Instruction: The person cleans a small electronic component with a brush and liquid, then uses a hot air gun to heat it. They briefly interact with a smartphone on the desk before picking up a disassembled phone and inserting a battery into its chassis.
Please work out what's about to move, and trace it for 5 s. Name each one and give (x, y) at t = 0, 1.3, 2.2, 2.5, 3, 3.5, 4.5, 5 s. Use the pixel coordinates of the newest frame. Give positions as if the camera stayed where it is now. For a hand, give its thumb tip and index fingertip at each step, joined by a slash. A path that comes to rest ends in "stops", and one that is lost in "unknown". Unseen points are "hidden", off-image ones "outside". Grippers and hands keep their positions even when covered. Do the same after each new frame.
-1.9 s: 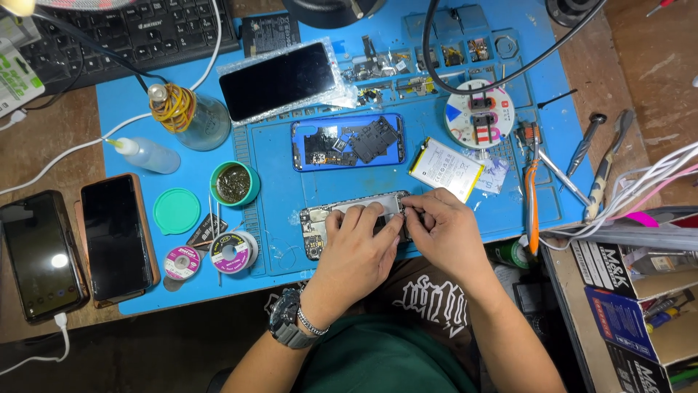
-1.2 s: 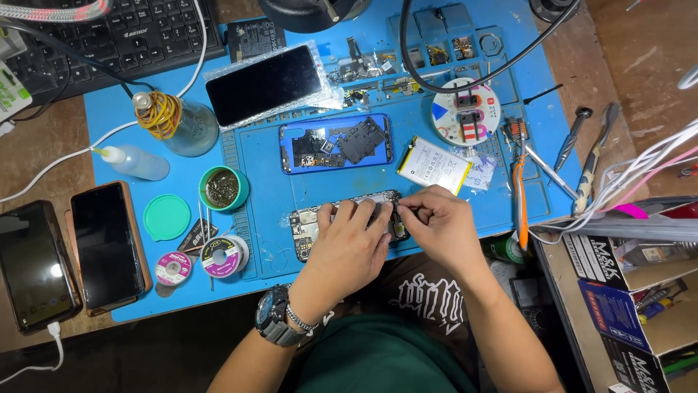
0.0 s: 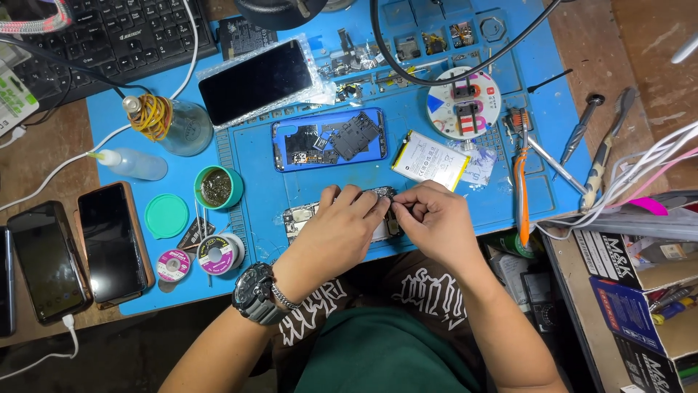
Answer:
white phone battery with yellow edges: (431, 162) (431, 162) (431, 162) (431, 162) (431, 162) (431, 162) (364, 189) (351, 221)
black flex ribbon cable: hidden hidden (350, 224) (351, 223) (344, 224) (367, 224) hidden hidden
left hand: (371, 225)/(380, 207) (367, 228)/(383, 212) (311, 238)/(312, 237) (310, 236)/(310, 232) (320, 234)/(321, 229) (346, 255)/(352, 258) (379, 270)/(381, 273) (312, 287)/(312, 282)
right hand: (397, 205)/(397, 201) (397, 206)/(394, 199) (397, 210)/(394, 200) (396, 211)/(393, 201) (398, 209)/(394, 201) (402, 206)/(397, 196) (384, 219)/(393, 201) (369, 243)/(381, 229)

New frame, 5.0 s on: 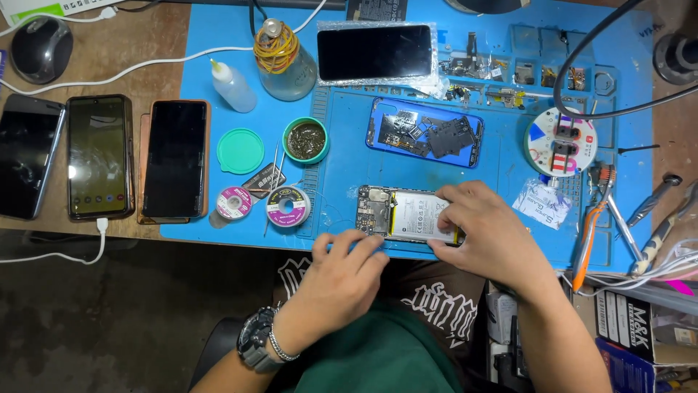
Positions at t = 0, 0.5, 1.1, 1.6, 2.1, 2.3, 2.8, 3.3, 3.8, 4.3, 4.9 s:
black flex ribbon cable: hidden hidden (499, 238) (502, 227) (431, 216) (434, 214) (437, 216) (437, 216) (437, 216) (437, 216) hidden
left hand: (377, 267)/(380, 263) (377, 252)/(387, 235) (389, 233)/(390, 208) (389, 235)/(391, 205) (390, 234)/(392, 202) (391, 237)/(393, 202) (387, 247)/(386, 210) (375, 257)/(373, 219) (420, 249)/(425, 239) (461, 215)/(454, 218) (458, 215)/(449, 209)
right hand: (433, 242)/(453, 232) (431, 226)/(433, 221) (417, 242)/(411, 220) (413, 246)/(409, 223) (411, 252)/(409, 225) (410, 253)/(408, 225) (437, 265)/(439, 248) (459, 239)/(461, 223) (467, 223)/(468, 210) (467, 227)/(472, 216) (462, 224)/(467, 232)

